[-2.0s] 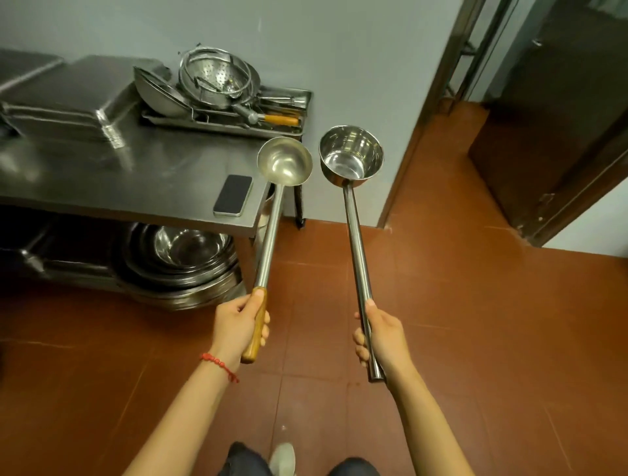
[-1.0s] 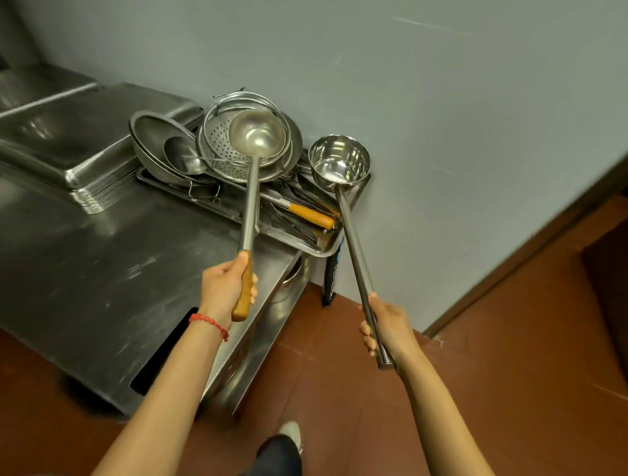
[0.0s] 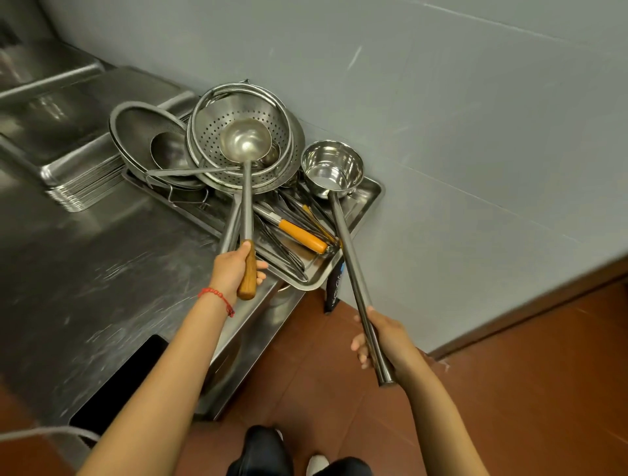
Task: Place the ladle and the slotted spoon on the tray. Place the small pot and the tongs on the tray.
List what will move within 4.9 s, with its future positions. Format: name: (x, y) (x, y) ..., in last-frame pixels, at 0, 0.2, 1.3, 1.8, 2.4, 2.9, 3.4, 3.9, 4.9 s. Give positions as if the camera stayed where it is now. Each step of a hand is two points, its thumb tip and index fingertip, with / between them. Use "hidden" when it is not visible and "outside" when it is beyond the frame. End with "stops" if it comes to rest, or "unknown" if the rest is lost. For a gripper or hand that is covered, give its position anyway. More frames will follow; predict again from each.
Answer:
long-handled steel dipper: (341, 224) (342, 225) (350, 237) hidden hidden hidden hidden hidden hidden
left hand: (250, 241)/(256, 252) (253, 248)/(253, 254) (210, 353)/(183, 326) outside unknown
right hand: (363, 304)/(350, 318) (362, 306)/(354, 316) (319, 322)/(324, 289) outside unknown

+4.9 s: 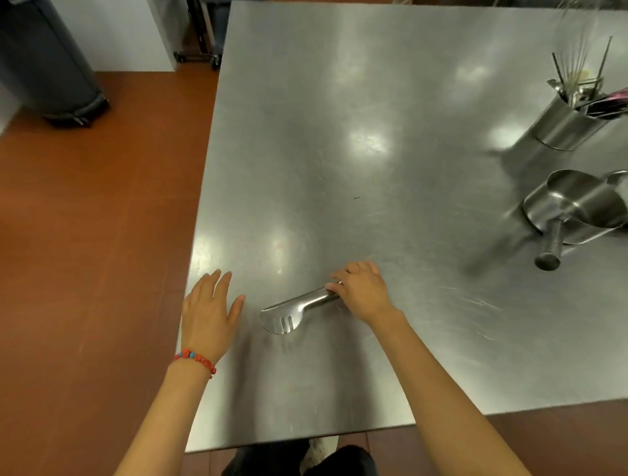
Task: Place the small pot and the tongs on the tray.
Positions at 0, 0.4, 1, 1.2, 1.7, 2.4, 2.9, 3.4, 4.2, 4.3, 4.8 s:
steel serving tongs: (309, 300) (313, 323) (404, 320) (454, 344) (583, 372) (587, 343) (595, 352) (573, 366) (244, 414) (186, 441) outside
small steel saucepan: (571, 209) (571, 209) (571, 209) (571, 209) (571, 209) (566, 212) (559, 232) (501, 249) (74, 409) outside outside
left hand: (239, 298)/(227, 275) (242, 296)/(231, 274) (308, 283)/(301, 258) (371, 290)/(366, 266) (519, 290)/(508, 268) (560, 243)/(560, 257) (569, 287)/(569, 304) (537, 363)/(548, 382) outside outside outside
right hand: (329, 280)/(332, 275) (337, 327)/(342, 334) (413, 324)/(404, 339) (472, 347)/(462, 360) (620, 379)/(617, 381) (623, 342)/(621, 339) outside outside/(614, 370) (236, 469)/(238, 447) outside outside

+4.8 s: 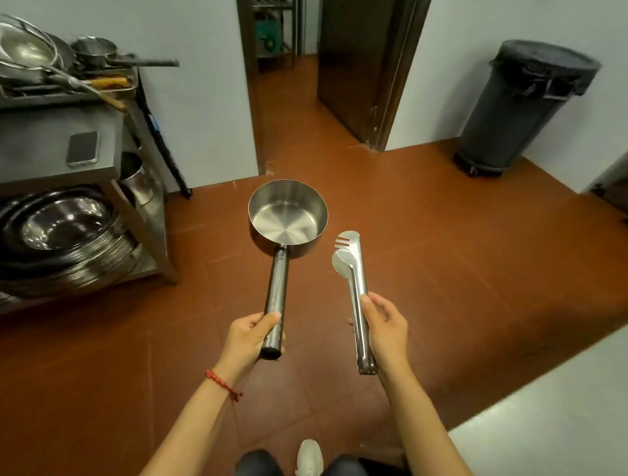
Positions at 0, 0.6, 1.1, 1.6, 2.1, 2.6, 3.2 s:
steel serving tongs: (357, 297) (278, 158) (234, 85) (190, 34) (135, 20) (107, 35) (105, 54)
small steel saucepan: (286, 230) (214, 111) (169, 50) (116, 17) (52, 0) (30, 13) (17, 20)
left hand: (278, 312)/(283, 326) (221, 168)/(225, 176) (184, 98)/(191, 106) (140, 65)/(150, 70) (82, 45)/(92, 49) (63, 47)/(74, 51) (58, 49)/(66, 55)
right hand: (360, 298)/(362, 292) (278, 155)/(280, 156) (235, 80)/(236, 80) (190, 31)/(191, 31) (134, 15)/(135, 19) (105, 29)/(109, 35) (98, 46)/(106, 53)

